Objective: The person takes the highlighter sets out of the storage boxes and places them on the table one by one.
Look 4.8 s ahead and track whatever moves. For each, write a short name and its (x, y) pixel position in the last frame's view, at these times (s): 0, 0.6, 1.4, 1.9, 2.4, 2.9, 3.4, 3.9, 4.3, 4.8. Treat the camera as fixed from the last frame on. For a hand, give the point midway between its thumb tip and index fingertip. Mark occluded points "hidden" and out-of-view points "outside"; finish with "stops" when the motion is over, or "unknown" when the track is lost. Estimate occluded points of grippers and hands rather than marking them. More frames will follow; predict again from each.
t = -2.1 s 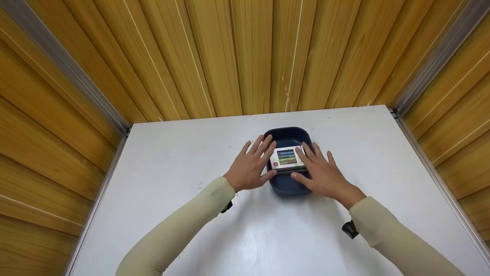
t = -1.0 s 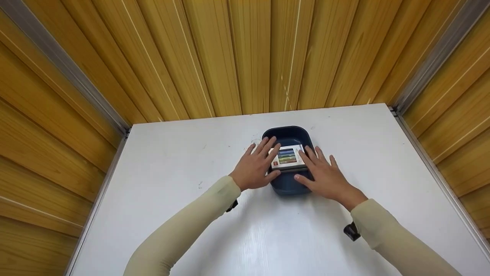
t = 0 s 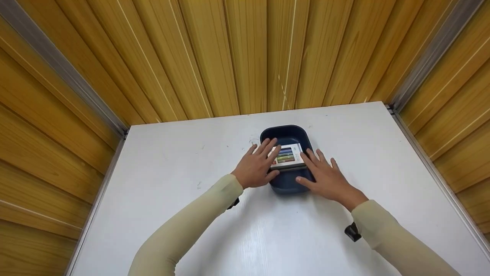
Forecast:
right hand: (303, 168) (307, 168) (315, 170) (315, 172) stops

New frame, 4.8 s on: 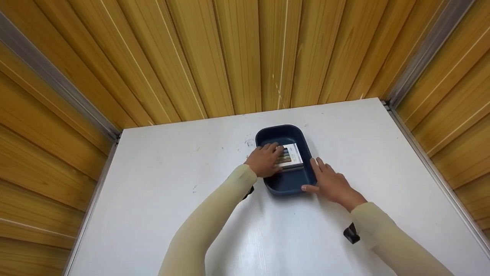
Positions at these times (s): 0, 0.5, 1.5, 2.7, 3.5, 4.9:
white box of multicolored highlighters: (284, 156) (284, 155) (284, 155) (280, 149) (272, 146) (254, 143)
left hand: (287, 161) (287, 160) (287, 161) (282, 155) (275, 149) (258, 146)

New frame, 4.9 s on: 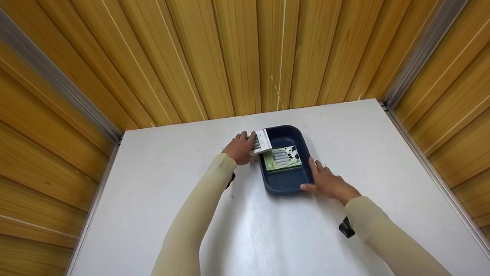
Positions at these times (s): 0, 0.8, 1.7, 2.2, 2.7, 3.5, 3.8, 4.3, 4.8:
white box of multicolored highlighters: (253, 143) (245, 143) (237, 144) (238, 147) stops
left hand: (257, 146) (250, 146) (240, 148) stops

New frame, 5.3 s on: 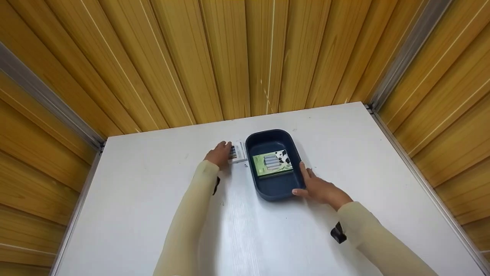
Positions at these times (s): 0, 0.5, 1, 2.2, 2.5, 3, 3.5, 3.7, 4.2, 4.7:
left hand: (232, 154) (235, 155) (239, 157) (244, 156) (245, 156) (248, 155) (251, 155) (252, 155) (254, 155) (257, 155)

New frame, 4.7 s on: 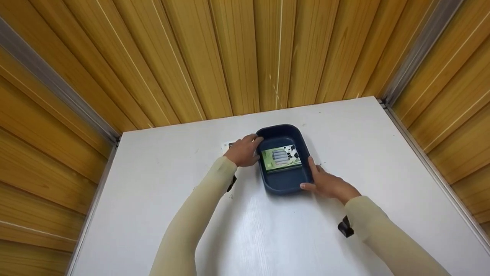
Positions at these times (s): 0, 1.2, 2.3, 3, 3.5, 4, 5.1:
left hand: (266, 150) (273, 151) (278, 154) (281, 155) (283, 156) (285, 158) (286, 162)

